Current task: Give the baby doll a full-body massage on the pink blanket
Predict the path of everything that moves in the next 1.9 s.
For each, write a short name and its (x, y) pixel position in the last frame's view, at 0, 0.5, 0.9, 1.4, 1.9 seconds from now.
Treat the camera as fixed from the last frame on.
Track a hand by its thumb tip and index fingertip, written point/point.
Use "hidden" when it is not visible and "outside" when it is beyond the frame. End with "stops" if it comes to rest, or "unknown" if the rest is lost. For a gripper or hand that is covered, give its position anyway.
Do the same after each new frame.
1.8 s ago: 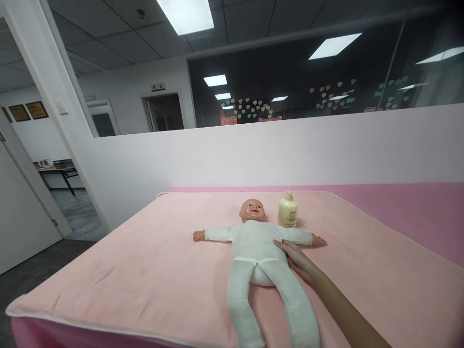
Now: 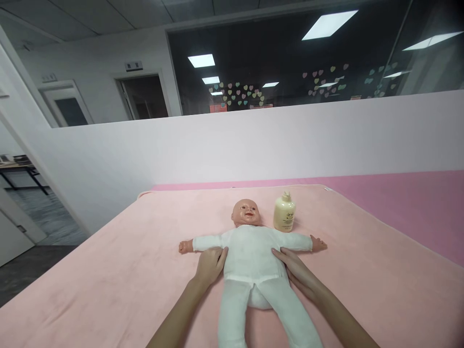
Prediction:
baby doll in white outfit: (252, 258) (252, 258) (253, 259) (253, 259) (254, 275)
left hand: (226, 248)/(223, 266) (226, 248)/(223, 266) (226, 248)/(222, 265) (224, 250)/(223, 267) (192, 336)/(201, 311)
right hand: (272, 250)/(274, 255) (271, 250)/(275, 256) (272, 250)/(275, 256) (273, 252)/(274, 256) (319, 300)/(313, 287)

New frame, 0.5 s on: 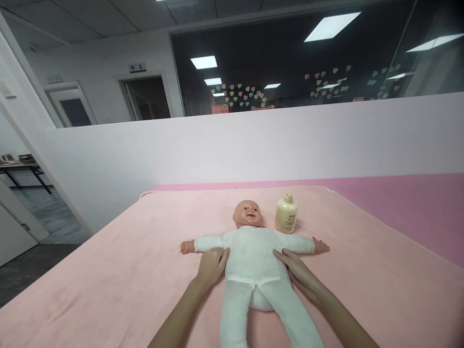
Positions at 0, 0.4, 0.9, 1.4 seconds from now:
baby doll in white outfit: (254, 259) (255, 259) (254, 259) (256, 276)
left hand: (228, 249)/(224, 266) (227, 249)/(223, 266) (225, 251)/(225, 267) (193, 335)/(203, 311)
right hand: (273, 251)/(277, 257) (274, 251)/(277, 257) (275, 253)/(275, 257) (321, 303)/(315, 289)

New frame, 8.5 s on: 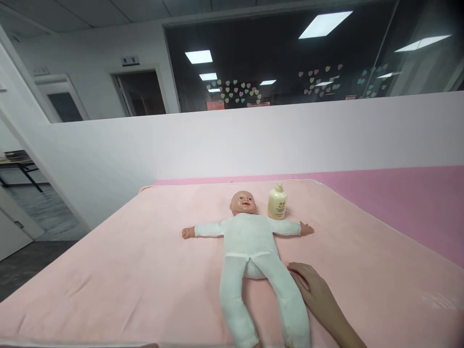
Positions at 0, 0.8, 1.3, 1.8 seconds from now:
right hand: (294, 274)/(288, 269) (293, 274)/(287, 269) (279, 223)/(277, 222) (275, 218)/(272, 217)

